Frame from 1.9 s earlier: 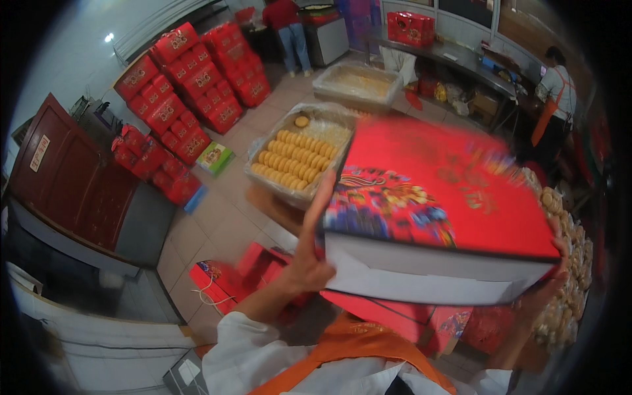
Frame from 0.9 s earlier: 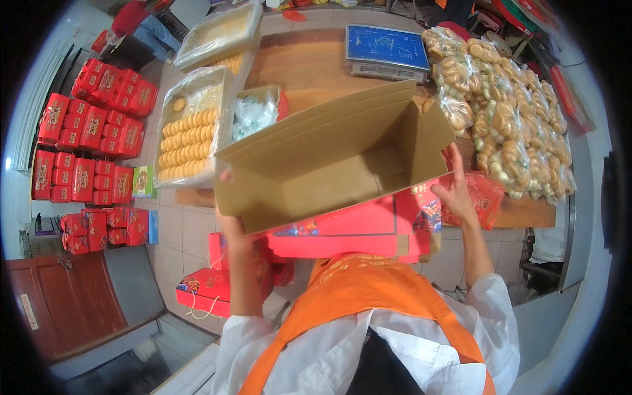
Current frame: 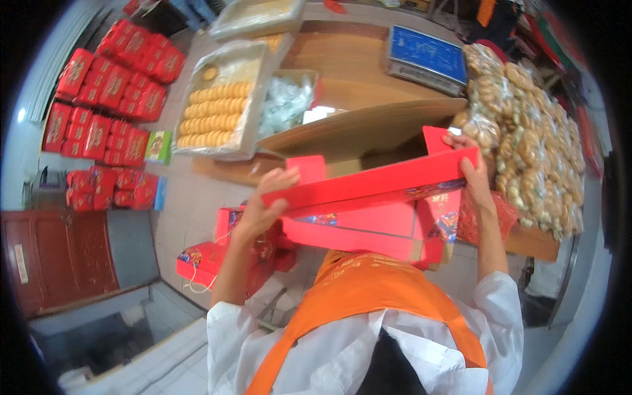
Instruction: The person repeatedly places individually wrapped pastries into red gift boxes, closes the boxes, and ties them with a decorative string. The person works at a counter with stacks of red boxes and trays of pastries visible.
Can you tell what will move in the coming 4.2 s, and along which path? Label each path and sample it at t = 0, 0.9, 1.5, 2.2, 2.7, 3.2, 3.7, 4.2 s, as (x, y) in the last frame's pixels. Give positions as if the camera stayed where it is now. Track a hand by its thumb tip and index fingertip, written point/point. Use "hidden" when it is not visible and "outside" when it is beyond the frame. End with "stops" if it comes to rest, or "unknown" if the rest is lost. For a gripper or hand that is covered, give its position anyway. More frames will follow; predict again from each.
red gift box with floral print: (367, 163) (345, 163) (321, 166) (394, 164) (382, 161) (388, 162) (408, 173) (430, 183)
gold twisted handle cord: hidden hidden hidden (536, 225) (509, 193) (484, 208) (430, 227) (462, 213)
gold twisted handle cord: hidden hidden hidden (540, 223) (537, 194) (501, 197) (435, 196) (392, 175)
left hand: (287, 200)/(296, 177) (278, 219)/(259, 195) (248, 261)/(232, 248) (385, 257)/(390, 253) (422, 246)/(426, 241) (433, 232)/(436, 221) (436, 206)/(443, 209) (434, 104)/(428, 104)
right hand: (464, 158)/(452, 140) (479, 172)/(472, 164) (484, 221)/(484, 221) (543, 225)/(534, 220) (560, 194)/(549, 183) (501, 198)/(492, 193) (441, 233)/(434, 229) (476, 189)/(475, 177)

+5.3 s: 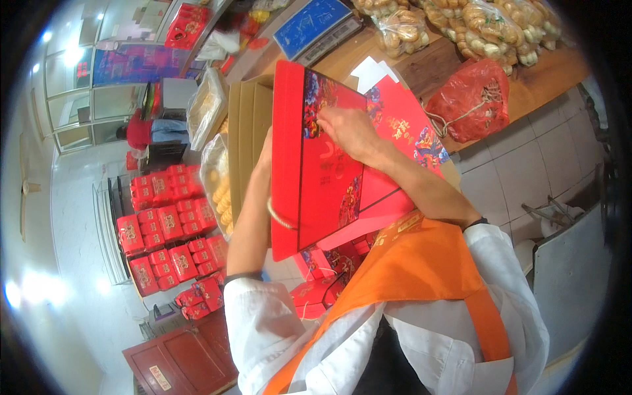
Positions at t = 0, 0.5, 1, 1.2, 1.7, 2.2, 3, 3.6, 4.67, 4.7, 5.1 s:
red gift box with floral print: (301, 158) (302, 156) (302, 158) (302, 158) (301, 156) (302, 167) (302, 169) (305, 168) (298, 183) stops
gold twisted handle cord: hidden hidden hidden hidden hidden hidden hidden hidden (362, 145) (360, 148) (339, 160)
gold twisted handle cord: (276, 216) (277, 215) (276, 216) (276, 216) (270, 219) (266, 233) (299, 226) (309, 204) (283, 200) (286, 205) hidden
left hand: (290, 130)/(301, 121) (294, 131)/(305, 123) (296, 128)/(305, 121) (296, 126)/(305, 119) (277, 117)/(289, 116) (266, 137)/(266, 130) (292, 135)/(303, 127) (297, 123)/(309, 122) (283, 197)/(295, 204) (287, 203)/(299, 210) (307, 218)/(317, 214)
right hand: (321, 122)/(326, 119) (319, 121)/(322, 121) (323, 116)/(325, 114) (323, 119)/(324, 116) (316, 115)/(319, 118) (306, 122)/(311, 121) (321, 124)/(321, 125) (314, 124)/(319, 121) (408, 183)/(410, 185) (397, 186)/(398, 188) (342, 205)/(341, 204)

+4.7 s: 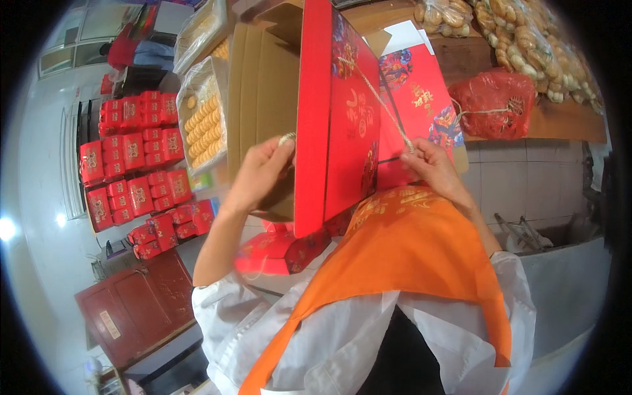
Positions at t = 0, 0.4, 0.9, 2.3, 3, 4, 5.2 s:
red gift box with floral print: (306, 118) (308, 120) (309, 119) (324, 119) (280, 125) (282, 120) (307, 109)
gold twisted handle cord: (380, 102) (365, 104) (369, 109) (364, 122) hidden hidden hidden
gold twisted handle cord: (286, 139) hidden hidden (301, 86) (241, 102) (299, 143) (546, 142)
left hand: (289, 137)/(300, 148) (310, 160)/(321, 159) (324, 177)/(331, 164) (303, 124)/(301, 105) (228, 92)/(238, 91) (357, 163)/(348, 170) (241, 90)/(252, 80)
right hand: (410, 153)/(409, 155) (359, 155)/(355, 154) (348, 161)/(354, 159) (394, 142)/(392, 147) (450, 96)/(442, 97) (380, 141)/(365, 141) (477, 69)/(467, 46)

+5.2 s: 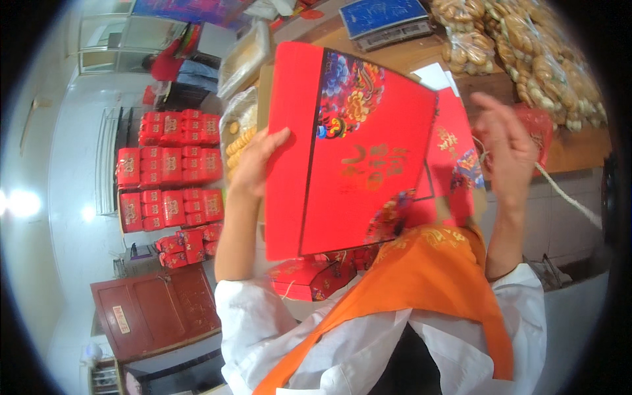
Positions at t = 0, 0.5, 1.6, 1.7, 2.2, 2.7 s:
red gift box with floral print: (341, 153) (336, 152) (340, 163) (337, 158) (350, 153) (331, 165)
gold twisted handle cord: (548, 180) (428, 146) hidden hidden hidden (417, 140)
left hand: (284, 133)/(294, 123) (269, 146)/(281, 127) (357, 107)/(367, 101) (353, 97)/(371, 97) (372, 109)/(371, 110) (342, 182)/(346, 174)
right hand: (486, 117)/(477, 96) (347, 124)/(344, 114) (374, 108)/(370, 105) (377, 103)/(378, 102) (382, 97)/(386, 96) (465, 186)/(467, 184)

